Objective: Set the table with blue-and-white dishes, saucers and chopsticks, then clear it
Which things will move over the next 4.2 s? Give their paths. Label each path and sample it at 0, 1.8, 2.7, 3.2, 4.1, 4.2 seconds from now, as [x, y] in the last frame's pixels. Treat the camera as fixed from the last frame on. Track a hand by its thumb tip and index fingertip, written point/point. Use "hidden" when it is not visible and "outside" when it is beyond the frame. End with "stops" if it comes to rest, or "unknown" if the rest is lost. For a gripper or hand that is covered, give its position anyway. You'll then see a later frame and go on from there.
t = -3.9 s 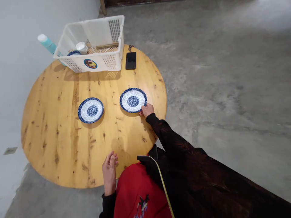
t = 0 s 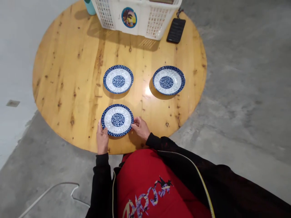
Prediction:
left hand: [107, 126]/[101, 119] [104, 129]/[103, 124] [135, 163]/[133, 154] [132, 166]/[131, 157] [93, 149]/[97, 141] [95, 143]/[98, 135]
right hand: [131, 125]/[133, 122] [134, 128]/[135, 125] [160, 155]/[157, 151] [157, 156]/[155, 152] [122, 154]/[123, 153] [124, 149]/[125, 148]

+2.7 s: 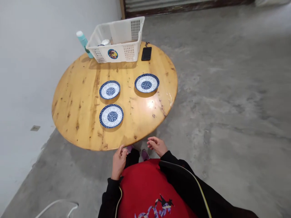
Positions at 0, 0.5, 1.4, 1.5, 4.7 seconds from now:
left hand: [126, 150]/[126, 146] [124, 152]/[125, 148] [93, 144]/[97, 140] [94, 139]/[98, 135] [87, 99]/[87, 95]
right hand: [149, 141]/[148, 140] [146, 143]/[145, 142] [117, 147]/[118, 146] [118, 142]/[119, 142] [105, 99]/[109, 98]

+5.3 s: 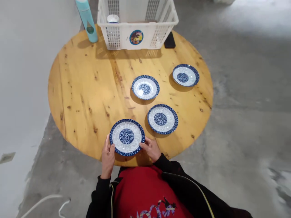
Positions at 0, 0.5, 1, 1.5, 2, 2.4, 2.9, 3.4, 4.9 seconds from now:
blue-and-white dish: [127, 137] [130, 145] [144, 158] [136, 161] [95, 168] [99, 155] [107, 130] [109, 125] [107, 122]
left hand: [114, 143]/[109, 134] [117, 153]/[111, 143] [133, 169]/[131, 163] [126, 176]/[124, 167] [79, 181]/[83, 172] [82, 161]/[87, 157] [93, 133]/[96, 131] [95, 126]/[98, 124] [94, 119]/[96, 121]
right hand: [138, 143]/[137, 141] [144, 152]/[141, 151] [159, 166]/[156, 162] [152, 170]/[149, 166] [109, 177]/[108, 174] [107, 169]/[108, 164] [113, 142]/[114, 140] [114, 137]/[114, 136] [112, 134]/[113, 134]

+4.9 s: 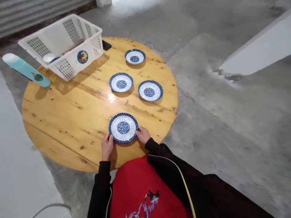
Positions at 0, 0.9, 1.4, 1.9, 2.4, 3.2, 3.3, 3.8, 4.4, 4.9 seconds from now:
small blue-and-white dish: [121, 83] [121, 83] [124, 87] [102, 103] [76, 122] [73, 120] [73, 120] [73, 120] [73, 120] [69, 120]
left hand: [113, 135]/[115, 135] [101, 139]/[105, 138] [104, 141]/[107, 141] [89, 133]/[93, 133] [75, 133]/[78, 136] [78, 145]/[81, 143] [83, 147]/[86, 144] [103, 144]/[105, 143] [76, 131]/[81, 133] [72, 129]/[76, 128]

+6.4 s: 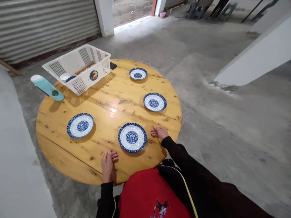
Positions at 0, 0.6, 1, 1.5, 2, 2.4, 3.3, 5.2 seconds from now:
blue-and-white dish: [132, 137] [133, 138] [131, 140] [127, 142] [128, 143] [125, 141] [124, 138] [125, 140]
left hand: [111, 151]/[112, 151] [128, 150]/[129, 151] [124, 152]/[125, 156] [101, 145]/[104, 148] [84, 137]/[86, 136] [87, 140]/[92, 140] [113, 146]/[114, 144] [88, 139]/[92, 140]
right hand: [151, 125]/[153, 129] [144, 137]/[143, 138] [141, 140]/[141, 141] [137, 143]/[137, 142] [137, 143]/[137, 143] [135, 141]/[135, 141] [136, 140]/[136, 140] [163, 125]/[161, 128]

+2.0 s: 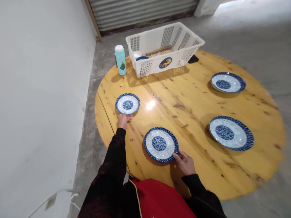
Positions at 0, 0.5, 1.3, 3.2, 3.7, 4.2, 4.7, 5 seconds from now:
blue-and-white dish: [161, 144] [160, 141] [162, 137] [161, 140] stops
left hand: [125, 111]/[127, 111] [128, 115]/[130, 118] [148, 136]/[149, 135] [128, 115]/[131, 118] [123, 109]/[126, 109] [124, 109]/[126, 109] [125, 110]/[128, 112] [136, 130]/[138, 131]
right hand: [172, 152]/[171, 151] [172, 149]/[170, 148] [175, 149]/[173, 148] [222, 158]/[214, 159] [218, 165]/[210, 163] [217, 167]/[211, 164] [215, 160]/[212, 162] [213, 160]/[212, 161]

